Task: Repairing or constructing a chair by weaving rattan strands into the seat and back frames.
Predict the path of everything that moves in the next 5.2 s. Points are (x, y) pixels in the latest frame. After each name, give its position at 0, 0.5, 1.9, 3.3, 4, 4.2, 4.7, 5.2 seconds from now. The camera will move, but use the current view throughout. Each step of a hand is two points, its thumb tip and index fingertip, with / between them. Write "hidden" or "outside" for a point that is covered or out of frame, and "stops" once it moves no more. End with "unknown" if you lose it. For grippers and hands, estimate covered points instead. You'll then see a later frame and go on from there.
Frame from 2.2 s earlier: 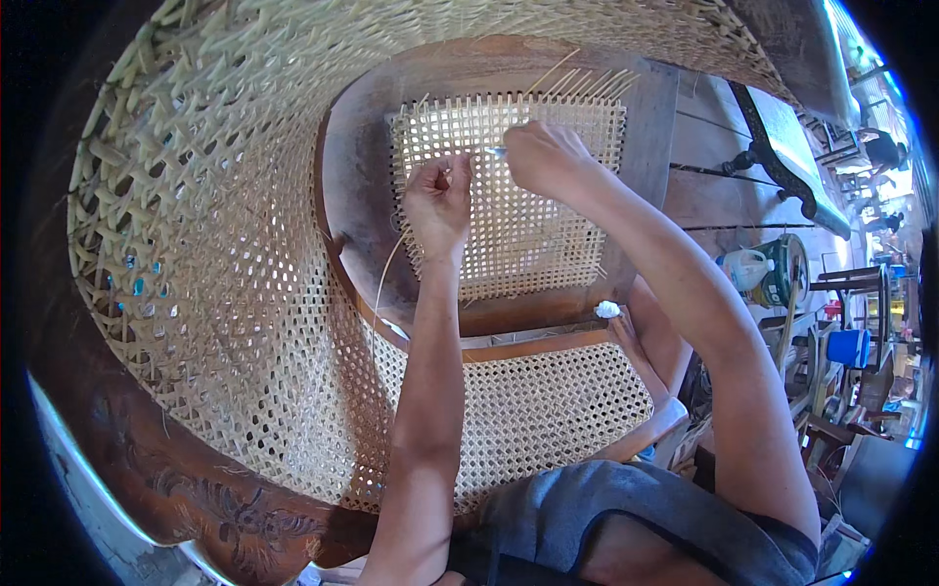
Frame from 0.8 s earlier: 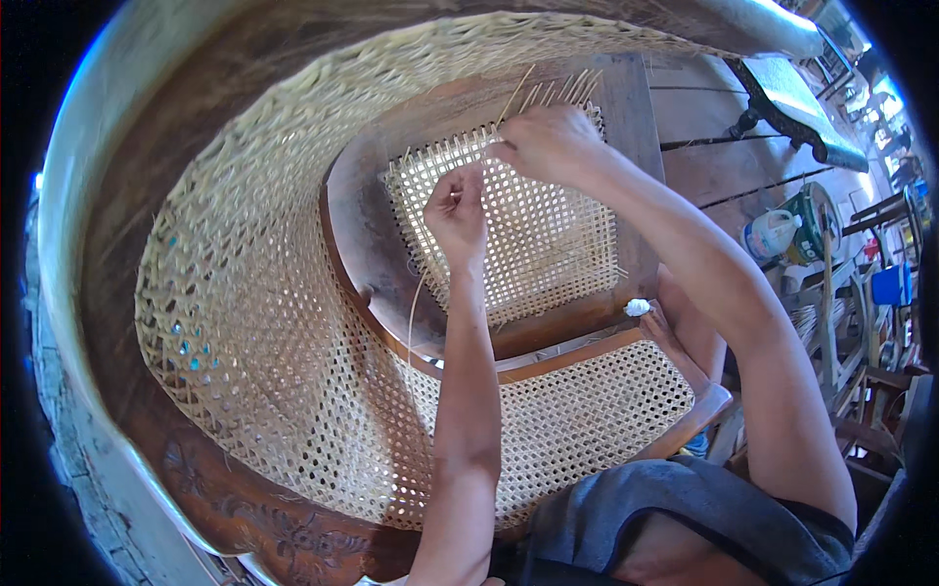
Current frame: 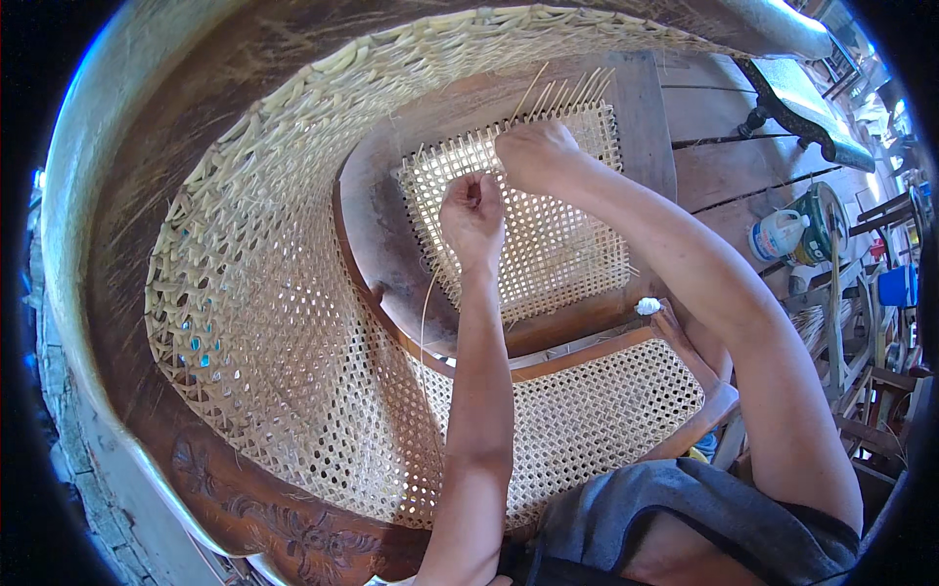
small metal weaving tool: (536, 135) (543, 132) (542, 153) hidden (561, 106) (565, 105) (572, 103) (579, 102)
left hand: (487, 181)/(487, 183) (491, 192)/(472, 172) (471, 176)/(471, 166) (484, 174)/(483, 177) (515, 131)/(515, 120) (485, 158)/(486, 159) (496, 156)/(488, 165) (525, 132)/(511, 120)
right hand: (514, 165)/(512, 158) (522, 131)/(543, 131) (550, 166)/(556, 157) (513, 151)/(511, 150) (546, 100)/(567, 107) (540, 146)/(538, 148) (521, 146)/(524, 143) (555, 97)/(584, 109)

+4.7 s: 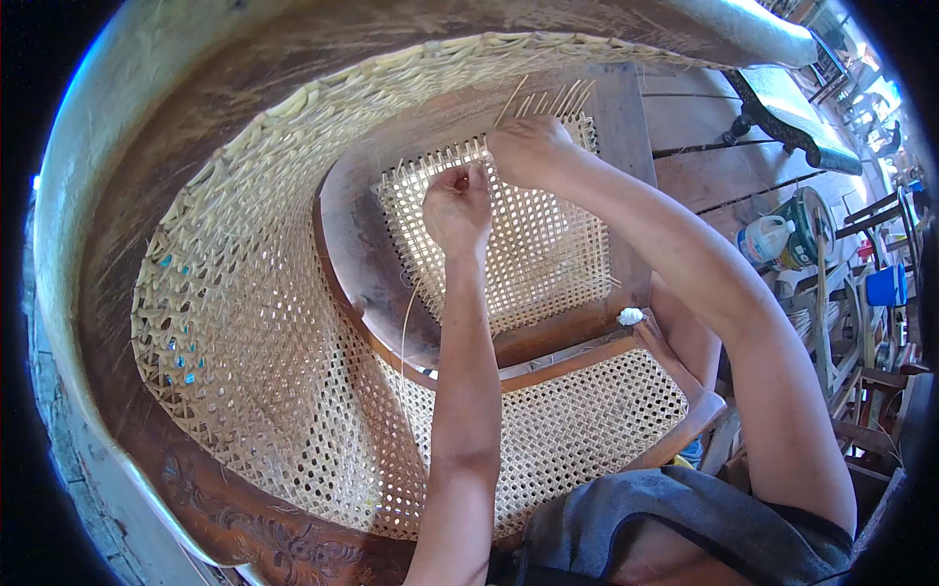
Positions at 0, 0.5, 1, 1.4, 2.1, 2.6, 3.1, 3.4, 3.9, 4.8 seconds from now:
long thin rattan strand: (406, 315) (408, 311) (409, 313) (411, 310) (410, 315) (410, 310) (410, 312) (409, 312) (410, 314) (401, 364)
small metal weaving tool: (555, 116) (562, 114) hidden hidden (559, 108) (541, 127) (525, 145) (523, 145) (569, 201) (643, 311)
left hand: (480, 169)/(471, 177) (508, 145)/(494, 133) (475, 159)/(474, 166) (490, 158)/(480, 164) (499, 156)/(491, 151) (485, 143)/(488, 152) (490, 142)/(487, 151) (490, 146)/(484, 154) (491, 152)/(486, 151) (660, 326)/(662, 327)
right hand: (504, 159)/(507, 155) (538, 110)/(568, 121) (507, 149)/(505, 151) (509, 148)/(519, 139) (538, 106)/(565, 115) (517, 149)/(535, 152) (515, 147)/(538, 154) (513, 147)/(535, 155) (516, 136)/(542, 146) (717, 364)/(711, 356)

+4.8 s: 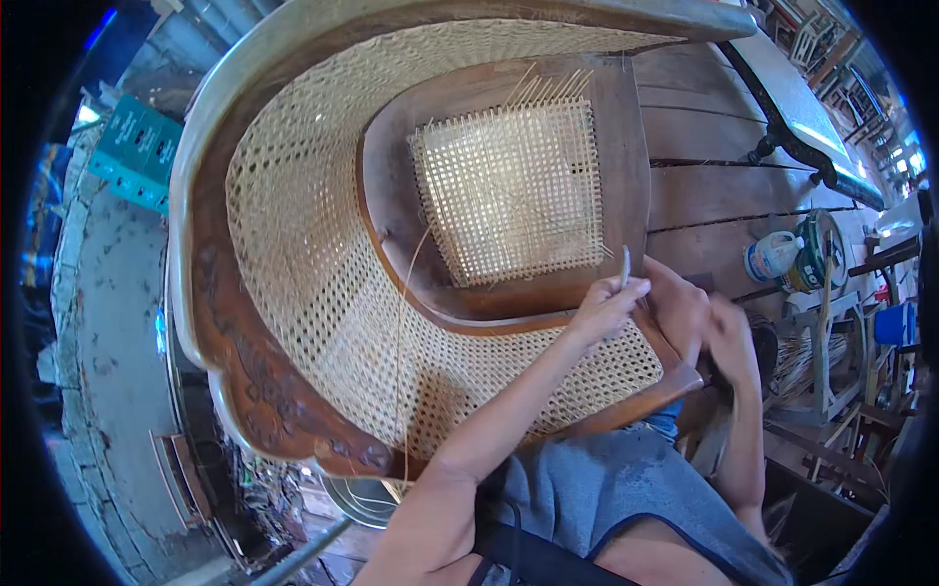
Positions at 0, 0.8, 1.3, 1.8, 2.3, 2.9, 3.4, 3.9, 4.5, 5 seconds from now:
long thin rattan strand: (408, 278) (416, 311) (413, 294) hidden hidden (412, 291) hidden hidden (461, 299) (482, 242)
small metal weaving tool: (625, 268) (420, 230) (420, 236) (383, 260) (394, 240) (412, 240) (423, 240) (422, 242) (517, 230) (502, 190)
yellow-handled scissors: hidden (666, 366) (479, 260) hidden hidden hidden hidden hidden hidden hidden
left hand: (639, 283)/(643, 288) (427, 230)/(429, 242) (434, 233)/(440, 235) (425, 242)/(432, 241) (413, 232)/(417, 233) (431, 232)/(436, 234) (441, 227)/(449, 247) (444, 234)/(447, 245) (525, 234)/(515, 223) (474, 218)/(479, 216)
right hand: (691, 325)/(686, 319) (649, 384)/(639, 367) (465, 256)/(464, 252) (472, 298)/(479, 292) (612, 446)/(617, 427) (487, 263)/(483, 259) (447, 225)/(447, 220) (443, 221)/(445, 217) (510, 193)/(509, 197) (490, 205)/(497, 214)

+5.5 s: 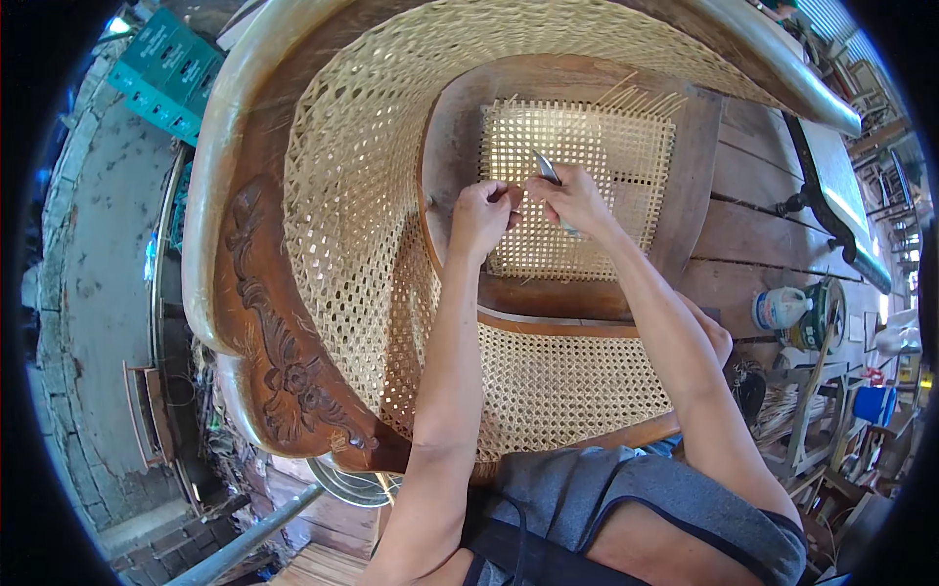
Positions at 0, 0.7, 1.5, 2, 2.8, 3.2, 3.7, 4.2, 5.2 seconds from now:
long thin rattan strand: (516, 188) (490, 186) (492, 185) hidden hidden hidden hidden hidden (444, 254)
small metal weaving tool: (547, 170) hidden hidden hidden (520, 177) hidden hidden hidden (516, 173)
left hand: (515, 193)/(515, 192) (480, 187)/(475, 187) (483, 187)/(479, 186) (485, 183)/(482, 181) (482, 172)/(487, 173) (483, 180)/(485, 182) (498, 184)/(492, 182) (481, 192)/(477, 193) (492, 175)/(494, 176)
right hand: (532, 184)/(539, 197) (516, 190)/(519, 188) (511, 191)/(509, 188) (520, 177)/(538, 180) (530, 182)/(541, 191) (528, 183)/(532, 190) (520, 183)/(522, 184) (557, 139)/(576, 150) (531, 178)/(537, 182)

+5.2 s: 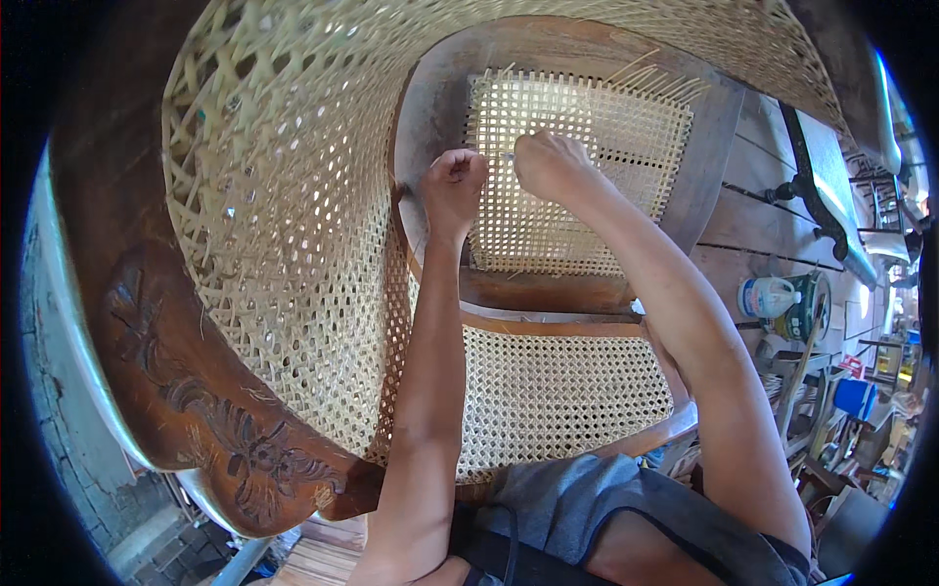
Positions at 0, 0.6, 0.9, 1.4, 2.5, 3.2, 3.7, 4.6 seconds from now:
long thin rattan strand: (423, 249) (421, 236) (430, 224) (408, 252) hidden hidden hidden (438, 217)
small metal weaving tool: (508, 155) (521, 147) (528, 143) (540, 136) hidden hidden hidden hidden
left hand: (479, 157)/(480, 157) (495, 156)/(483, 154) (502, 161)/(493, 161) (454, 182)/(446, 181) (487, 130)/(488, 126) (491, 151)/(482, 152) (492, 148)/(485, 150) (524, 138)/(527, 131)
right hand: (525, 162)/(532, 166) (529, 162)/(530, 163) (513, 151)/(532, 159) (522, 150)/(530, 153) (587, 119)/(595, 123) (536, 152)/(535, 154) (532, 141)/(531, 140) (556, 127)/(578, 137)

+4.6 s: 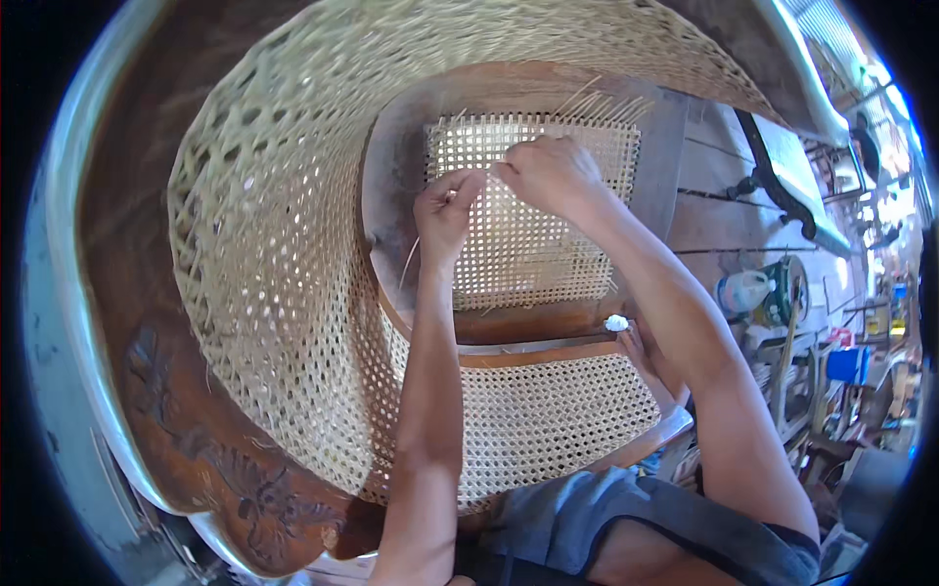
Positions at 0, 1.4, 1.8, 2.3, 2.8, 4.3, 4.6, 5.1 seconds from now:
small metal weaving tool: hidden (502, 164) (496, 164) (491, 167) (472, 180) hidden hidden hidden
left hand: (481, 179)/(484, 172) (463, 202)/(456, 192) (458, 199)/(458, 196) (461, 201)/(458, 193) (459, 206)/(457, 197) (472, 174)/(463, 175) (484, 178)/(475, 179) (476, 180)/(471, 178)
right hand: (510, 166)/(532, 171) (488, 173)/(490, 173) (482, 166)/(489, 169) (484, 179)/(482, 175) (463, 193)/(469, 192) (503, 165)/(502, 161) (513, 179)/(519, 176) (557, 137)/(576, 143)

